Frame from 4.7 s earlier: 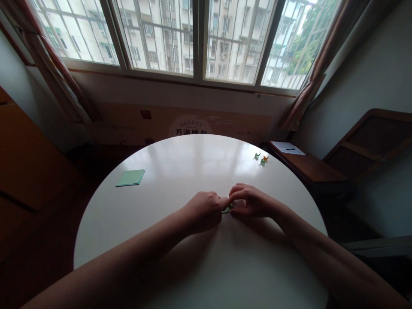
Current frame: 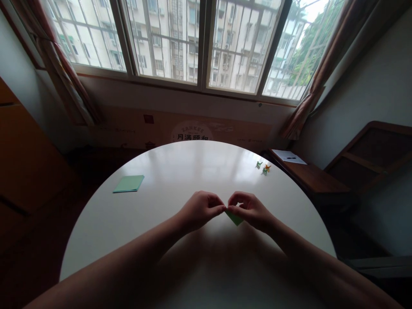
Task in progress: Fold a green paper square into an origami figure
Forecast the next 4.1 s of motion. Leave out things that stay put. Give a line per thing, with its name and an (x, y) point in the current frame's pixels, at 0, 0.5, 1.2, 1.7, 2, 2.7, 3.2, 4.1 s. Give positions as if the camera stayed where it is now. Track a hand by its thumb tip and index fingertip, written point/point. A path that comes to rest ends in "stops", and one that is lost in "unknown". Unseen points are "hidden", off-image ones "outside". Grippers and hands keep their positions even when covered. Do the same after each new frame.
folded green origami paper: (234, 216) (234, 224) (233, 215) (230, 195) (225, 198) (224, 203) (221, 209) (220, 210)
left hand: (226, 208)/(225, 213) (227, 216)/(225, 219) (224, 207)/(222, 211) (220, 201)/(217, 206) (211, 190)/(210, 193) (216, 208)/(225, 208) (214, 212)/(220, 216) (214, 216)/(221, 218)
right hand: (227, 209)/(229, 209) (225, 217)/(228, 218) (236, 211)/(236, 211) (233, 195)/(234, 199) (229, 197)/(232, 199) (226, 203)/(228, 199) (229, 208)/(224, 199) (228, 214)/(222, 216)

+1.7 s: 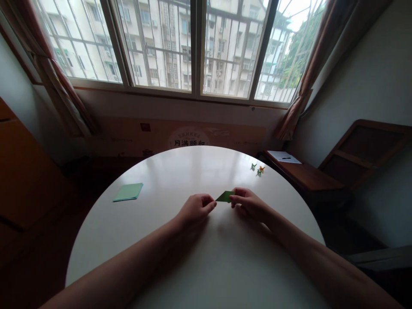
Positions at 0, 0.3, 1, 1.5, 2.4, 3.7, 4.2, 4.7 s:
folded green origami paper: (225, 197) (222, 200) (221, 205) (218, 211) (217, 212) (220, 215) (219, 217) (216, 221)
left hand: (216, 203)/(214, 209) (208, 193)/(207, 197) (213, 210)/(222, 210) (211, 214)/(217, 218) (212, 218)/(219, 219) (212, 218)/(216, 227) unknown
right hand: (228, 197)/(230, 201) (225, 199)/(228, 201) (223, 205)/(224, 201) (225, 210)/(221, 202) (224, 215)/(219, 218) (225, 223)/(223, 227) (223, 222)/(225, 225) (220, 218)/(226, 220)

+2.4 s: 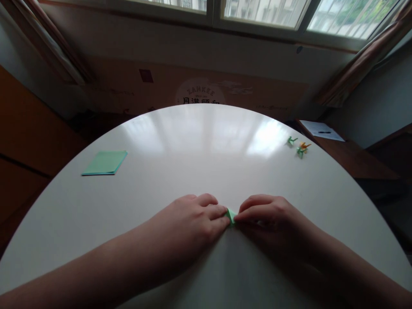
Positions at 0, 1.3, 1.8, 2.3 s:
folded green origami paper: (230, 217) (235, 227) (232, 226) (226, 233)
left hand: (220, 230)/(232, 231) (222, 239)/(228, 252) unknown
right hand: (243, 225)/(233, 229) (242, 241)/(239, 247) (240, 237)/(242, 243) (234, 228)/(244, 235)

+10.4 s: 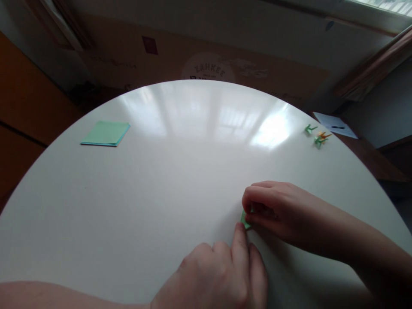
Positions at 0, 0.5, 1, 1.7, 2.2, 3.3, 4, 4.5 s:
folded green origami paper: (246, 220) (247, 213) (247, 213) (249, 215) (247, 213) (248, 217) (254, 218) (242, 229)
left hand: (230, 271)/(248, 246) (231, 275)/(249, 245) (235, 275)/(248, 244) (235, 277)/(246, 248) (245, 280)/(247, 248) (233, 211)/(227, 215) (247, 221)/(256, 203) (239, 239)/(233, 219)
right hand: (253, 216)/(257, 221) (256, 224)/(250, 230) (258, 224)/(248, 228) (260, 220)/(260, 219) (259, 220)/(255, 221) (261, 224)/(266, 218) (260, 170)/(263, 177) (249, 159)/(248, 159)

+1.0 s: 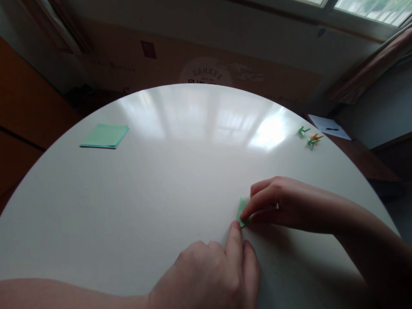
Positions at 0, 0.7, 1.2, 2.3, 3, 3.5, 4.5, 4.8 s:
folded green origami paper: (243, 212) (244, 214) (242, 212) (243, 216) (249, 216) (237, 226) (220, 227) (217, 227)
left hand: (231, 271)/(243, 242) (231, 273)/(242, 246) (239, 275)/(242, 245) (228, 209)/(223, 214) (242, 219)/(251, 202) (234, 236)/(228, 217) (209, 228)/(201, 224) (203, 226)/(206, 221)
right hand: (253, 223)/(243, 226) (254, 218)/(255, 217) (254, 218)/(250, 219) (255, 222)/(260, 216) (254, 170)/(257, 177) (244, 160)/(243, 160) (233, 237)/(220, 225) (232, 235)/(221, 229)

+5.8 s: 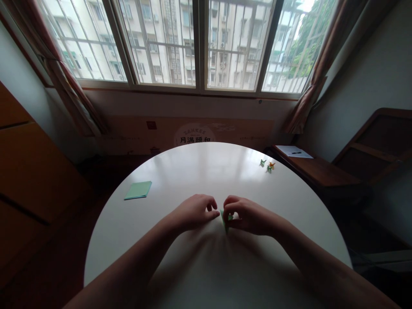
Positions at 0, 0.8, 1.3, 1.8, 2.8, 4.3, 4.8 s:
folded green origami paper: (226, 221) (224, 195) (221, 206) (224, 208) (226, 215) (223, 204) (227, 211)
left hand: (219, 214)/(218, 214) (220, 194)/(215, 198) (224, 201)/(222, 204) (226, 202)/(225, 206) (227, 208)/(229, 210) (224, 198)/(222, 202) (225, 208)/(224, 210)
right hand: (230, 225)/(226, 226) (229, 195)/(227, 197) (224, 204)/(224, 206) (227, 204)/(228, 206) (227, 209)/(231, 211) (227, 202)/(230, 203) (224, 205)/(226, 209)

